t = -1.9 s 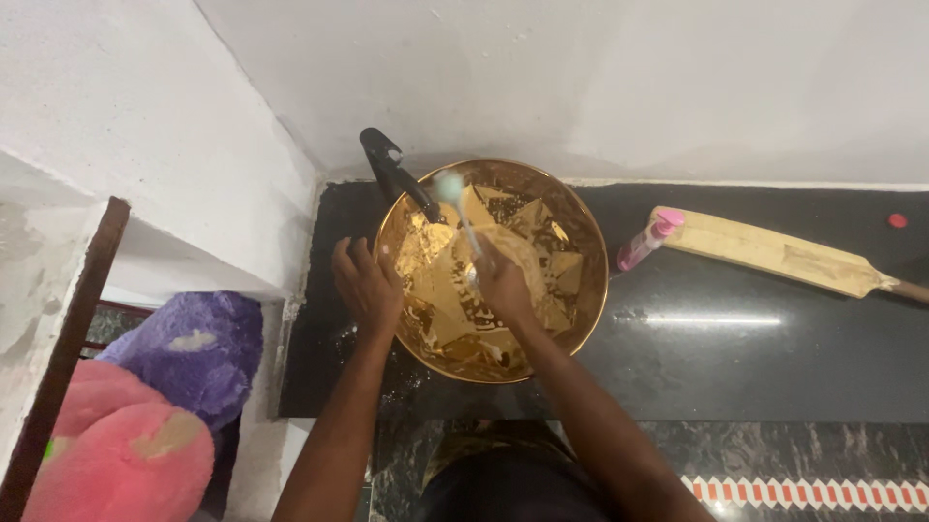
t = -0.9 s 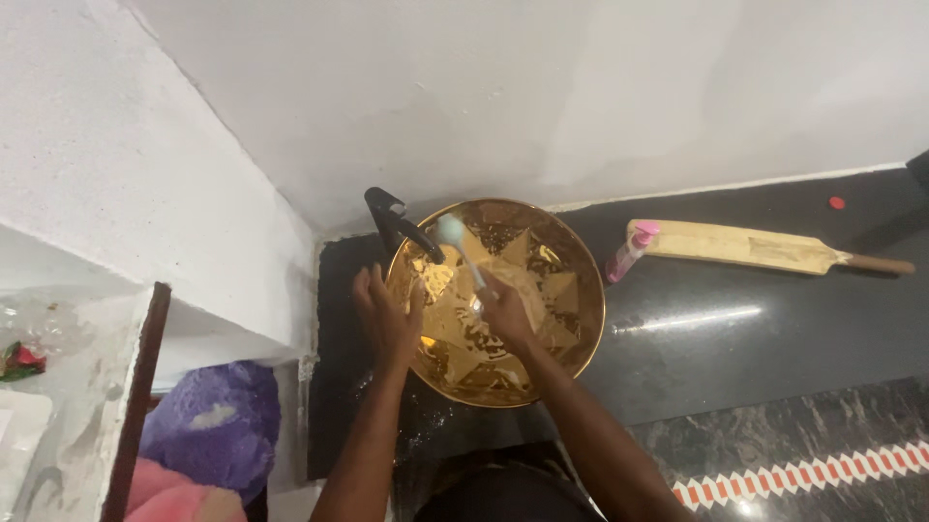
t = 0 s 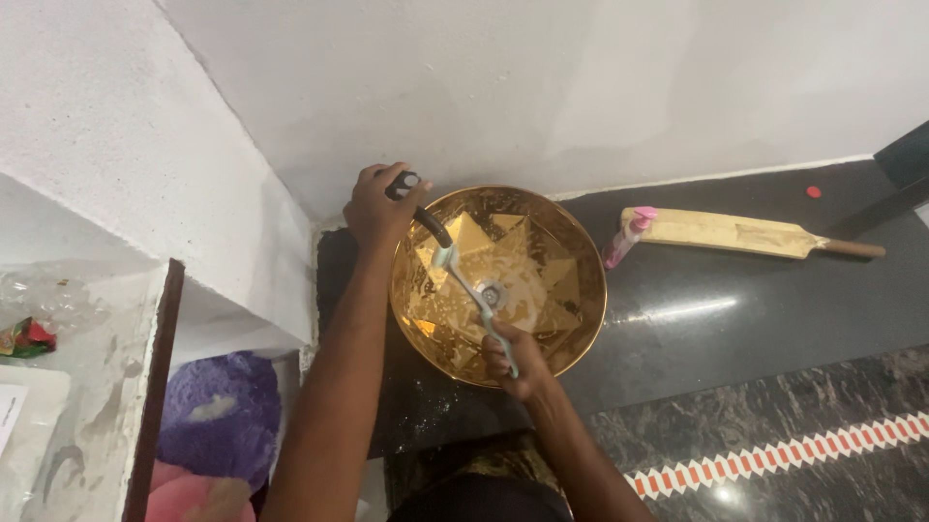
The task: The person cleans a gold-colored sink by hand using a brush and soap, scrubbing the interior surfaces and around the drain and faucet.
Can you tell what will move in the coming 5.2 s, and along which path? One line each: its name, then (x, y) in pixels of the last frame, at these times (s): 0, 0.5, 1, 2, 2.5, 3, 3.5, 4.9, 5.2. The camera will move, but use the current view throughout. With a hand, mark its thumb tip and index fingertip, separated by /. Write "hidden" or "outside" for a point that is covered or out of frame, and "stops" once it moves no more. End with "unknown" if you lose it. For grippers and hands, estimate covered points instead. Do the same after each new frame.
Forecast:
pale green long-handled scrub brush: (473, 297) (476, 295) (524, 362) (464, 285) (471, 304) (510, 330) (518, 321) (538, 349) (487, 327)
left hand: (431, 187)/(408, 168) (422, 187)/(408, 176) (428, 227)/(405, 198) (393, 312)/(375, 311) (397, 315)/(380, 316) (401, 312)/(383, 313) stops
right hand: (495, 322)/(474, 321) (503, 321)/(479, 320) (549, 379)/(539, 355) (485, 303)/(477, 277) (497, 315)/(489, 296) (541, 324)/(526, 316) (548, 313)/(530, 307) (570, 336)/(553, 335) (523, 334)/(512, 322)

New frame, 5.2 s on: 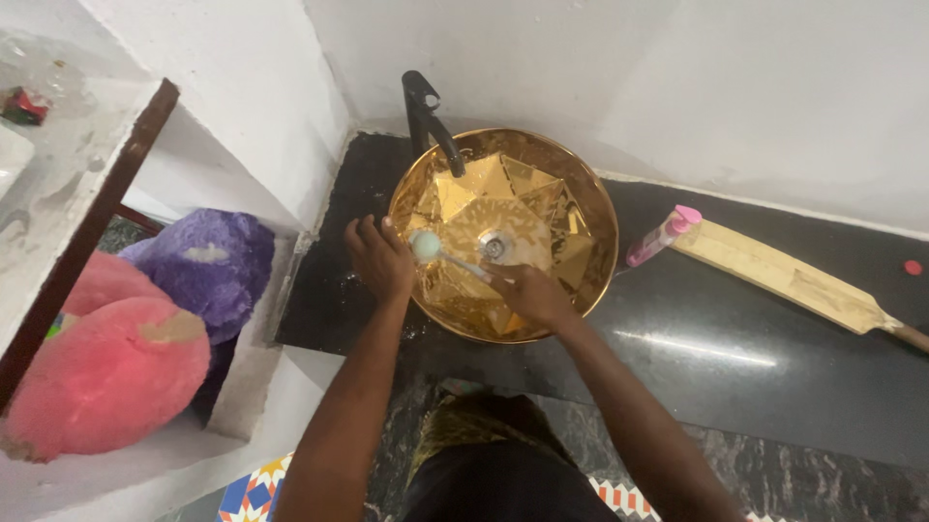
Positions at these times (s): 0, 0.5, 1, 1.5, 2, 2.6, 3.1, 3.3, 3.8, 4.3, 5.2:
pale green long-handled scrub brush: (460, 264) (526, 300) (523, 310) (508, 289) (512, 293) (542, 291) (494, 290) (514, 279) (573, 240) (557, 262) (517, 278)
left hand: (386, 221)/(368, 216) (388, 220)/(371, 216) (385, 220)/(368, 217) (386, 220)/(367, 217) (383, 216)/(367, 213) (400, 214)/(382, 190) (402, 209)/(390, 187) (401, 211)/(390, 190) (398, 210)/(388, 189) (439, 242)/(433, 216) (500, 295)/(509, 274)
right hand: (490, 282)/(488, 270) (565, 309)/(554, 290) (569, 321)/(560, 302) (544, 298)/(534, 280) (546, 292)/(542, 286) (575, 296)/(570, 294) (511, 316)/(514, 303) (521, 299)/(529, 299) (587, 268)/(584, 262) (568, 295)/(570, 282) (513, 361)/(538, 340)

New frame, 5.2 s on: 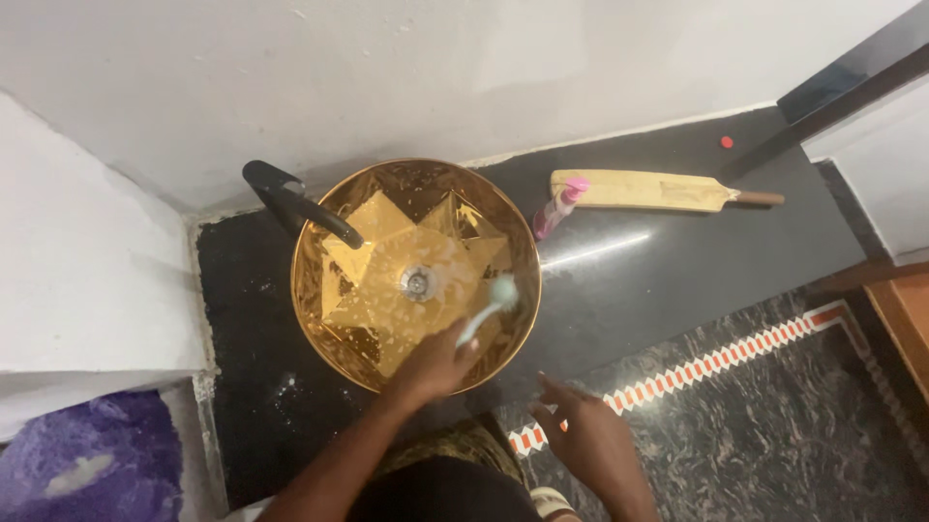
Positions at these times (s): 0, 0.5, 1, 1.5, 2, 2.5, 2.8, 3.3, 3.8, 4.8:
pale green long-handled scrub brush: (482, 316) (426, 217) (446, 237) (386, 219) (429, 219) (393, 219) (448, 248) (419, 243) (461, 214) (389, 205)
left hand: (476, 343)/(471, 314) (424, 261)/(409, 220) (442, 281)/(441, 250) (367, 274)/(374, 231) (419, 276)/(429, 230) (383, 261)/(388, 220) (443, 287)/(444, 257) (420, 260)/(416, 259) (356, 280)/(355, 274) (338, 297)/(297, 277)
right hand: (532, 410)/(540, 372) (526, 284)/(536, 266) (521, 231)/(542, 212) (511, 229)/(535, 214) (508, 234)/(531, 217) (511, 232)/(533, 217) (513, 231)/(535, 217) (464, 260)/(464, 253) (461, 260)/(466, 236) (404, 250)/(411, 226)

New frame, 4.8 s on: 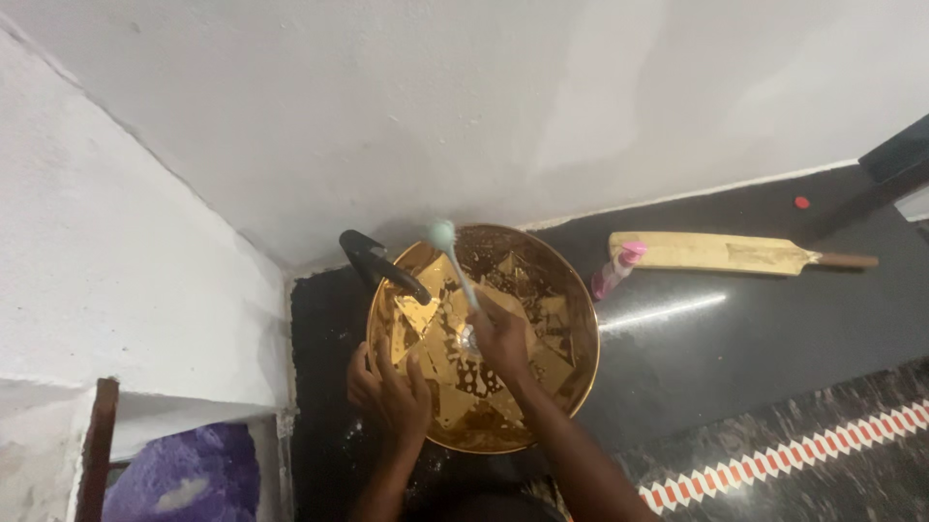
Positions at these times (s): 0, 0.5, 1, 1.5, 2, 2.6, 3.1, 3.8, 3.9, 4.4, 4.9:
pale green long-handled scrub brush: (459, 271) (471, 277) (462, 280) (440, 311) (461, 296) (436, 335) (449, 306) (622, 298) (621, 293) (507, 252) (587, 260)
left hand: (410, 356)/(377, 336) (410, 354)/(378, 338) (408, 353)/(374, 339) (406, 355)/(372, 340) (414, 357)/(366, 346) (426, 361)/(367, 353) stops
right hand: (471, 312)/(478, 290) (476, 320)/(479, 304) (474, 323)/(474, 305) (463, 342)/(459, 324) (481, 335)/(477, 318) (473, 366)/(465, 350) (485, 328)/(477, 308) (652, 329)/(633, 300) (656, 322)/(637, 300) (530, 260)/(516, 248) (617, 278)/(598, 257)

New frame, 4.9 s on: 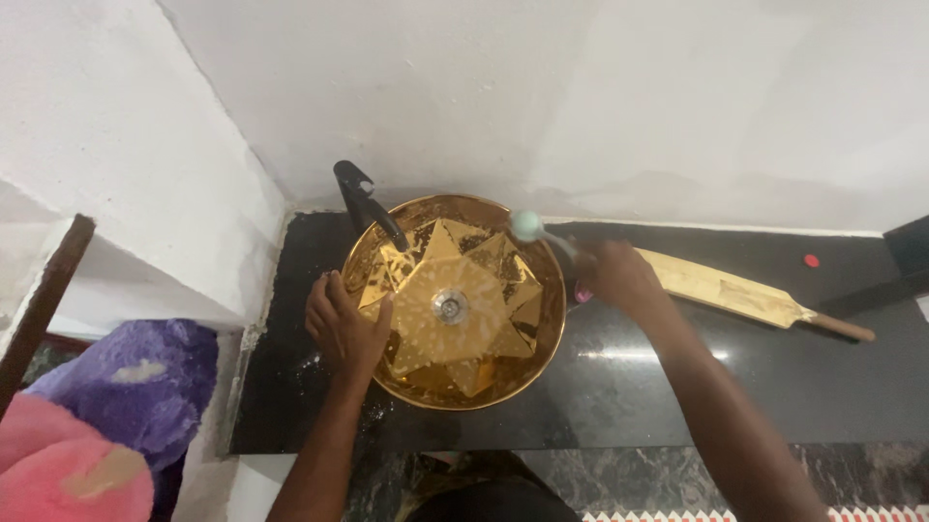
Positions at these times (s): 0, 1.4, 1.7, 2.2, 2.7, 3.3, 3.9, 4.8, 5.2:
pale green long-handled scrub brush: (556, 241) (552, 377) (570, 350) (533, 422) (530, 438) (458, 434) (365, 339) (355, 308) (373, 299)
left hand: (388, 299)/(332, 273) (378, 291)/(336, 271) (375, 292)/(335, 272) (368, 292)/(333, 272) (315, 361)/(280, 341) (278, 403)/(245, 390) (285, 417)/(250, 402) (319, 337)/(281, 318) (346, 291)/(309, 271)
right hand: (579, 263)/(568, 241) (560, 428)/(569, 395) (584, 396)/(592, 365) (544, 486)/(557, 453) (572, 501)/(569, 464) (501, 482)/(495, 436) (401, 351)/(387, 334) (386, 341)/(385, 312) (396, 331)/(401, 308)

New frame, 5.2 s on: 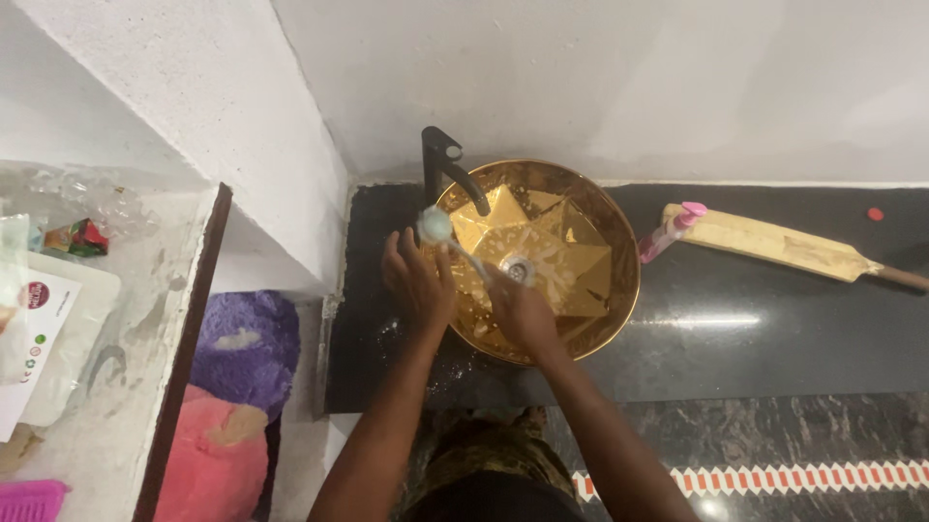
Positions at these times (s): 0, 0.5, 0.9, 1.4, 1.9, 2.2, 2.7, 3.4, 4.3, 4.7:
pale green long-handled scrub brush: (464, 255) (477, 259) (511, 233) (497, 277) (498, 272) (505, 289) (486, 284) (529, 218) (496, 224) (487, 233)
right hand: (490, 286)/(490, 264) (494, 278)/(494, 267) (515, 265)/(519, 242) (523, 301)/(508, 281) (509, 293)/(500, 275) (533, 297)/(519, 285) (507, 299)/(497, 282) (528, 249)/(537, 220) (516, 250)/(516, 234) (509, 262)/(508, 240)

